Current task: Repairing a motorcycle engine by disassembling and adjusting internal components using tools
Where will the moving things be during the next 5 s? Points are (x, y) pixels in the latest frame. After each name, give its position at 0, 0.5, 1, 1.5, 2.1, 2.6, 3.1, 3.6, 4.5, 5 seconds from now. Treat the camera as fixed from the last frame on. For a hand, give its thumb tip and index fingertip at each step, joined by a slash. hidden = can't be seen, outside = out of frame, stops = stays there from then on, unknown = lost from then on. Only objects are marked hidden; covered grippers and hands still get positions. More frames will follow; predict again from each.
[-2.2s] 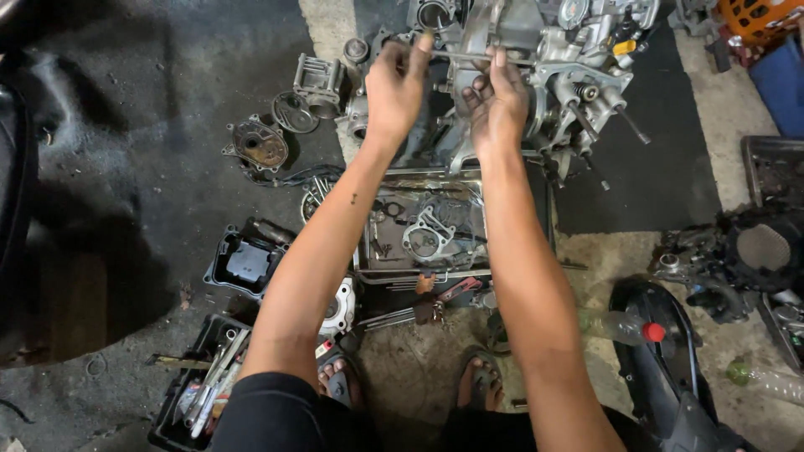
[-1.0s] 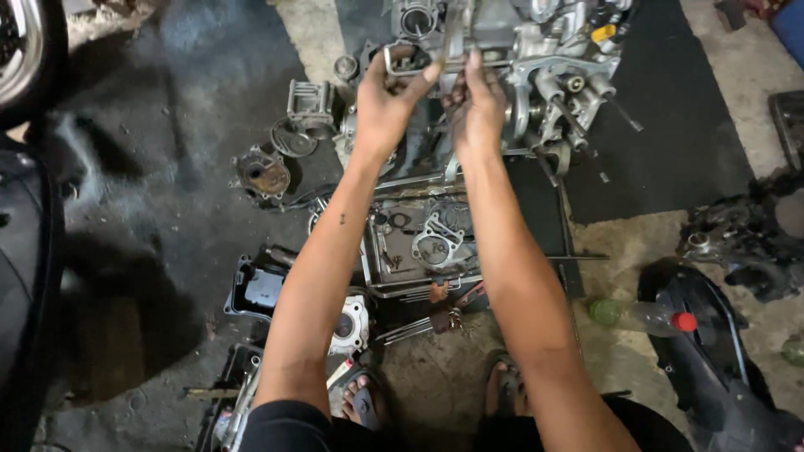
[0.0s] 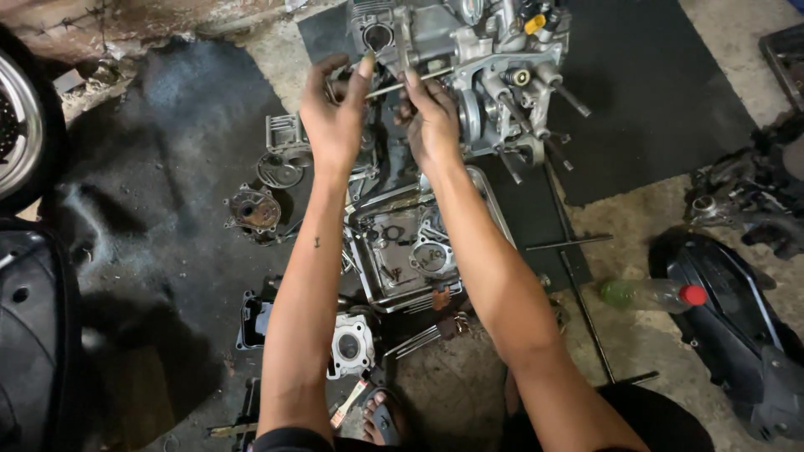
long silver hex key: (392, 88) (396, 82) (392, 80) (402, 81) (405, 77) (407, 76) (410, 78) (415, 85) stops
left hand: (376, 72)/(348, 58) (372, 91)/(373, 85) (377, 92)/(383, 115) (380, 87)/(384, 91) (387, 84)/(388, 76) (383, 95)/(387, 71) (388, 99)/(396, 65) (384, 107)/(402, 73) (398, 105)/(405, 72) (400, 99)/(402, 77)
right hand: (413, 79)/(406, 76) (412, 79)/(402, 66) (411, 75)/(401, 69) (420, 79)/(409, 68) (420, 77)/(416, 78) (430, 72)/(416, 63) (432, 73)/(424, 60) (439, 76)/(426, 69) (442, 73)/(430, 80) (438, 73)/(426, 89)

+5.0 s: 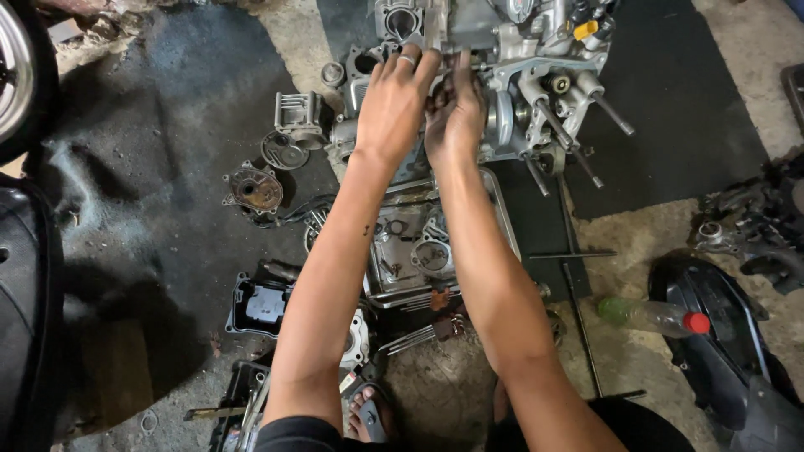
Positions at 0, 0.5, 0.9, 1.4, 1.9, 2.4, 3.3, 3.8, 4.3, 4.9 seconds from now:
long silver hex key: (443, 72) (446, 71) (386, 114) (304, 185) (338, 132) (419, 42) (442, 29) (441, 27) (355, 28) hidden
left hand: (424, 85)/(429, 61) (422, 88)/(435, 56) (371, 129)/(375, 118) (292, 197)/(295, 192) (327, 148)/(331, 136) (403, 72)/(413, 58) (417, 60)/(436, 21) (432, 51)/(439, 20) (425, 37)/(426, 18) (421, 49)/(420, 41)
right hand: (469, 59)/(454, 76) (495, 64)/(479, 38) (421, 96)/(406, 101) (351, 238)/(350, 235) (345, 176)/(343, 164) (437, 38)/(421, 31) (453, 34)/(444, 18) (462, 29)/(452, 3) (464, 27)/(443, 26) (459, 28)/(444, 28)

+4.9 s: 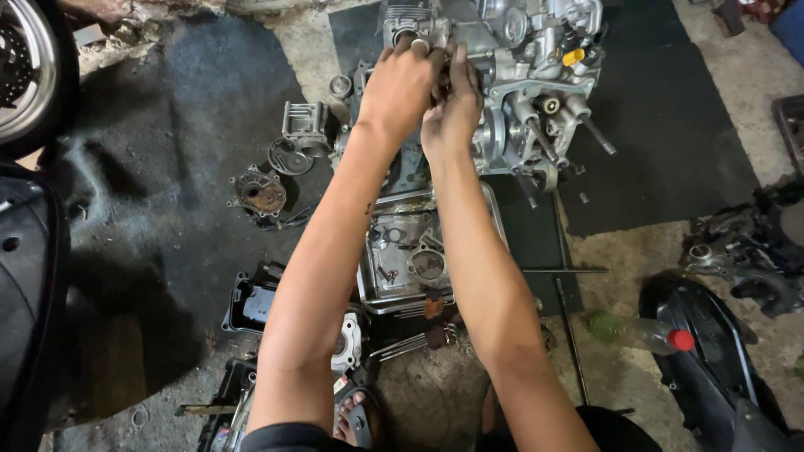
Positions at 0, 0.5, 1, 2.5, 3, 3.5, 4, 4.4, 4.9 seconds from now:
left hand: (430, 74)/(430, 66) (434, 75)/(438, 49) (441, 59)/(442, 39) (427, 87)/(435, 68) (432, 78)/(439, 55) (430, 75)/(439, 51) (429, 70)/(432, 54) (435, 73)/(438, 52) (428, 87)/(438, 58)
right hand: (466, 57)/(453, 56) (472, 49)/(453, 66) (464, 53)/(450, 43) (470, 60)/(454, 58) (473, 57)/(455, 57) (472, 53)/(452, 73) (471, 54)/(451, 57) (473, 50)/(452, 60) (470, 56)/(450, 71)

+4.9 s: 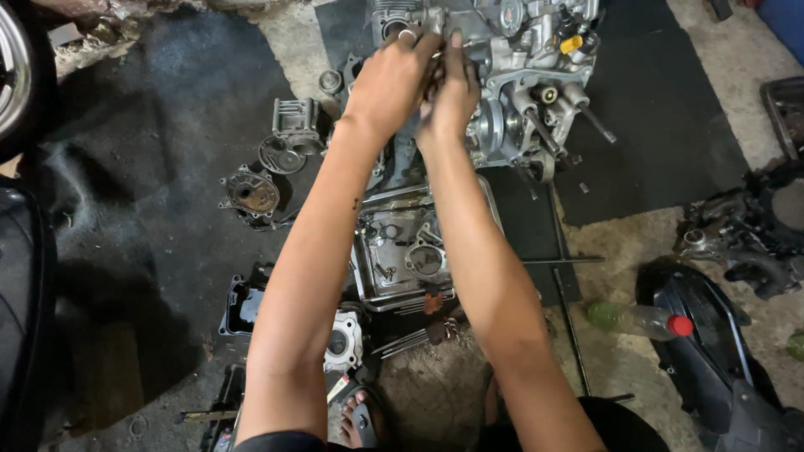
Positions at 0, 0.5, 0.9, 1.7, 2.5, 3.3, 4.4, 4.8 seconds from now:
long silver hex key: hidden (387, 96) (384, 135) (379, 184) (471, 250) (493, 243) (472, 250) (480, 247)
left hand: (418, 74)/(428, 44) (361, 123)/(367, 103) (275, 208)/(268, 201) (360, 205)/(366, 193) (448, 269)/(446, 261) (482, 244)/(460, 245) (464, 261)/(455, 256) (463, 256)/(452, 253)
right hand: (461, 41)/(440, 57) (440, 62)/(418, 58) (332, 256)/(342, 249) (394, 201)/(392, 181) (506, 260)/(503, 253) (512, 265)/(496, 237) (484, 268)/(477, 252) (490, 262)/(488, 253)

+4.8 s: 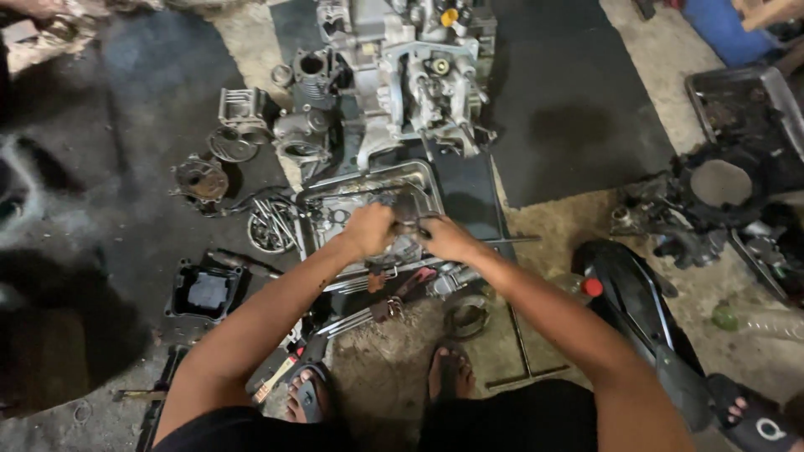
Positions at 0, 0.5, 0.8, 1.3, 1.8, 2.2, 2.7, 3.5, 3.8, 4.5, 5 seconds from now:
long silver hex key: (410, 227) (413, 230) (392, 241) (367, 210) (373, 246) (431, 264) (465, 235) (404, 261) (403, 262) (401, 256) (437, 167)
hex key set in red holder: (376, 313) (376, 313) (376, 313) (376, 313) (376, 313) (376, 313) (376, 313) (395, 319) (393, 318) (393, 323) (364, 233)
left hand: (393, 235)/(385, 233) (393, 269)/(390, 267) (368, 236)/(363, 233) (352, 245)/(356, 242) (346, 220)/(351, 222) (385, 256)/(385, 251) (356, 273)/(351, 267) (382, 325)/(373, 326) (387, 328)/(377, 318) (391, 342)/(385, 326) (378, 252)/(372, 244)
right hand: (417, 240)/(419, 234) (417, 226)/(409, 208) (407, 250)/(389, 248) (381, 200)/(370, 200) (391, 269)/(376, 262) (449, 267)/(446, 257) (474, 260)/(478, 259) (419, 277)/(418, 275) (420, 279)/(418, 274) (415, 278)/(415, 276) (417, 189)/(415, 178)

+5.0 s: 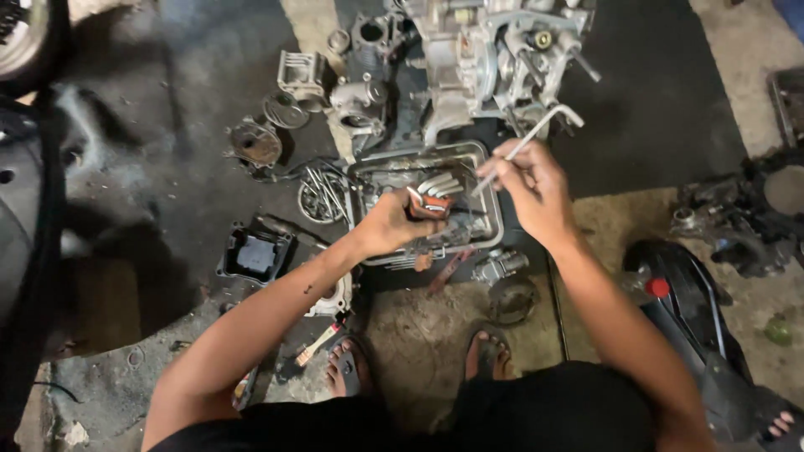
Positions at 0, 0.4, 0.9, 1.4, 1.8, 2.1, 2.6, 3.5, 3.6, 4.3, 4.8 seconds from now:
long silver hex key: (523, 143) (513, 140) (473, 146) (463, 168) hidden hidden hidden hidden hidden hidden hidden
hex key set in red holder: (430, 208) (420, 206) (418, 208) (419, 205) (411, 204) (400, 196) (397, 201) (424, 316) (424, 314) (426, 302) (425, 294)
left hand: (447, 229)/(440, 220) (452, 222)/(437, 213) (456, 229)/(444, 219) (464, 223)/(431, 215) (441, 208)/(422, 207) (434, 207)/(414, 198) (439, 205)/(419, 199) (434, 330)/(429, 323) (446, 330)/(440, 320) (428, 278)/(425, 281) (420, 260)/(415, 259)
right hand: (497, 165)/(495, 154) (489, 160)/(487, 143) (457, 179)/(454, 173) (471, 153)/(464, 147) (423, 195)/(417, 170) (426, 190)/(416, 171) (426, 194)/(421, 187) (433, 322)/(438, 308) (433, 321)/(438, 303) (444, 305)/(447, 287) (451, 283)/(450, 276)

